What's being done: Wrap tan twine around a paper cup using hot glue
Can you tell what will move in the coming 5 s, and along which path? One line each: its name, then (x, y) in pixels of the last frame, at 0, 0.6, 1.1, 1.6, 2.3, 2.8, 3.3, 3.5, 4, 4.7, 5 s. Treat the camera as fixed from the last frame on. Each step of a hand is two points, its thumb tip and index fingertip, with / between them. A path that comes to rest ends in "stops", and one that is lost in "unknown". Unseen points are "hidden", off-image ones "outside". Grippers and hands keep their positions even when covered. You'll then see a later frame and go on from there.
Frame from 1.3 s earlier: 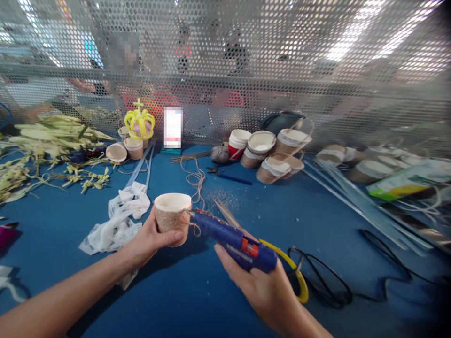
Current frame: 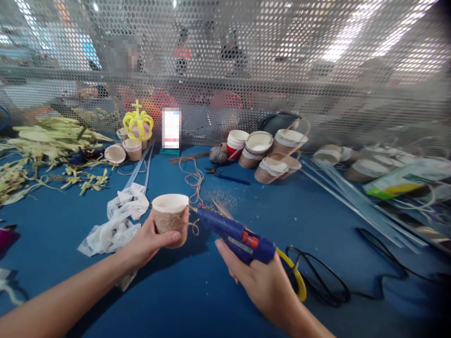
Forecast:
blue hot glue gun: (238, 238) (239, 238) (237, 240) (236, 242) (233, 245) (228, 247) (235, 243) (237, 241) (238, 236) (253, 210) (257, 191)
right hand: (219, 240)/(215, 236) (218, 241)/(216, 234) (217, 243)/(214, 248) (215, 244)/(212, 244) (214, 247)/(212, 251) (211, 251)/(217, 264) (216, 248)/(216, 254) (216, 244)/(213, 242) (216, 239)/(214, 235) (234, 221)/(236, 222) (250, 197)/(252, 207)

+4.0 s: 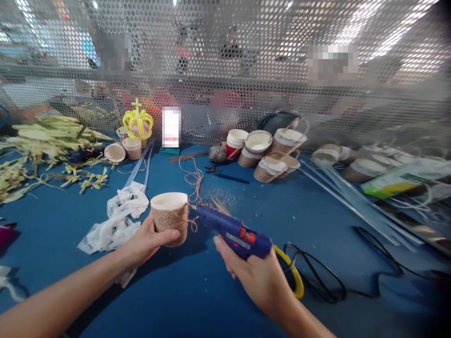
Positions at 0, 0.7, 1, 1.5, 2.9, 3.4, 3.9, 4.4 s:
twine-wrapped paper cup: (170, 218) (171, 219) (170, 216) (171, 217) (182, 233) (182, 234) (182, 237) (181, 240)
blue hot glue gun: (237, 233) (250, 206) (254, 187) (238, 195) (250, 202) stops
left hand: (180, 232)/(180, 206) (179, 233)/(178, 207) (179, 230)/(176, 205) (179, 231)/(175, 204) (186, 247)/(184, 218) (187, 250)/(187, 218) (184, 251)/(191, 221) (179, 252)/(195, 228)
right hand: (215, 237)/(213, 233) (233, 219)/(235, 221) (249, 195)/(251, 206) (225, 208)/(228, 209) (206, 224)/(206, 236) (205, 223)/(208, 238) (206, 222)/(209, 238) (205, 221)/(203, 217)

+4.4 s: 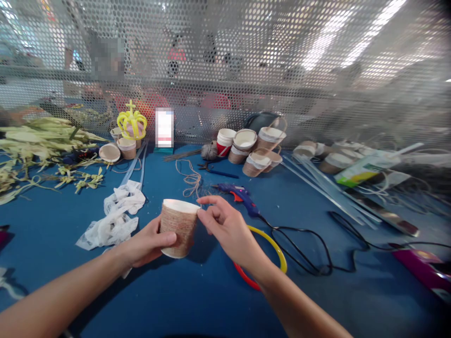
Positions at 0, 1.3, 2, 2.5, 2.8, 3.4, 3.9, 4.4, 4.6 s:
twine-wrapped paper cup: (178, 227) (181, 241) (178, 238) (181, 251) (181, 252) (180, 254) (179, 257) (177, 257) (176, 258)
left hand: (177, 236)/(191, 218) (165, 206)/(161, 210) (181, 238)/(174, 236) (183, 247)/(176, 240) (183, 247)/(175, 241) (178, 239)/(178, 239) (176, 241)/(173, 243) stops
right hand: (199, 209)/(198, 206) (187, 228)/(192, 234) (191, 221)/(190, 218) (194, 228)/(197, 235) (194, 229)/(198, 237) (192, 231)/(196, 239) (190, 234)/(194, 243) stops

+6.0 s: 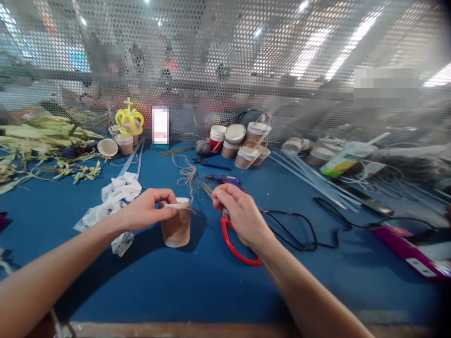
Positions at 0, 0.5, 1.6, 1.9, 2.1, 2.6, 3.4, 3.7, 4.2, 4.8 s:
twine-wrapped paper cup: (176, 223) (178, 220) (176, 223) (176, 226) (177, 225) (187, 214) stops
blue hot glue gun: (231, 181) (231, 181) (231, 181) (230, 183) (232, 178) (234, 196) (226, 207) (227, 207) (227, 208) (229, 201)
left hand: (177, 210)/(172, 214) (175, 209)/(170, 213) (175, 213)/(169, 217) (172, 220)/(166, 225) (173, 217)/(168, 224) (178, 211)/(174, 217) (178, 209)/(174, 215) stops
right hand: (218, 190)/(217, 201) (193, 237)/(198, 245) (222, 197)/(224, 200) (230, 185)/(231, 183) (231, 182)/(231, 179) (221, 208)/(214, 209) (219, 219)/(222, 226) (220, 218)/(219, 227) (218, 221)/(223, 228) (220, 217)/(241, 237)

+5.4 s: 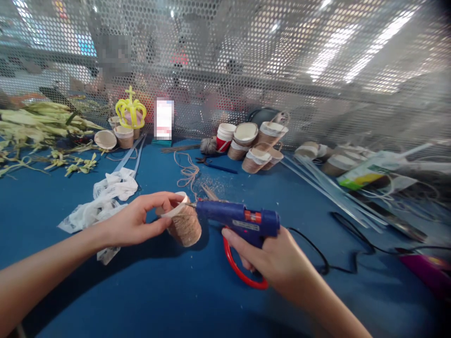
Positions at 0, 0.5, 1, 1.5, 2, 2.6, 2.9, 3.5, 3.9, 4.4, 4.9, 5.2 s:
twine-wrapped paper cup: (183, 221) (183, 221) (182, 221) (182, 221) (182, 222) (182, 222) (183, 221) (183, 223) (183, 222) (182, 224) (175, 224) (175, 228)
blue hot glue gun: (242, 220) (237, 228) (241, 222) (241, 222) (235, 229) (241, 219) (239, 224) (232, 230) (240, 217) (256, 192) (239, 187) (240, 196)
right hand: (223, 231)/(244, 255) (219, 237)/(231, 249) (221, 230)/(239, 252) (221, 233)/(239, 251) (218, 238)/(224, 248) (223, 229)/(247, 255) (219, 236)/(239, 254) (214, 241)/(230, 255) (222, 228)/(250, 260) (237, 200)/(239, 212) (239, 188)/(246, 198) (196, 217)/(201, 213)

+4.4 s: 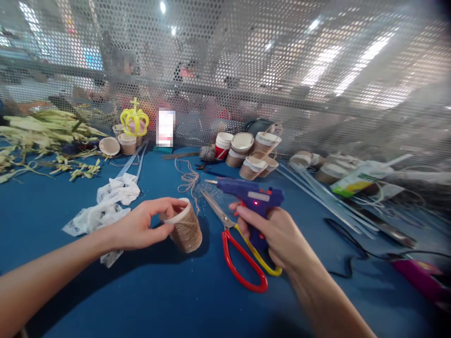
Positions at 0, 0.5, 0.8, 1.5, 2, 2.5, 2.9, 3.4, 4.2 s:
twine-wrapped paper cup: (184, 227) (177, 228) (177, 232) (178, 236) (177, 237) (177, 237) (178, 244) stops
blue hot glue gun: (252, 197) (236, 193) (238, 201) stops
left hand: (172, 225)/(166, 228) (168, 223)/(162, 225) (168, 224)/(164, 226) (171, 231)/(164, 233) (170, 231)/(162, 234) (171, 234)/(161, 234) (171, 237)/(165, 236) (173, 236)/(167, 236) (174, 234)/(165, 235)
right hand: (234, 205)/(237, 217) (237, 194)/(243, 204) (197, 221)/(202, 217) (198, 220)/(198, 226) (199, 220)/(198, 224) (199, 218)/(197, 224) (199, 222)/(201, 230) stops

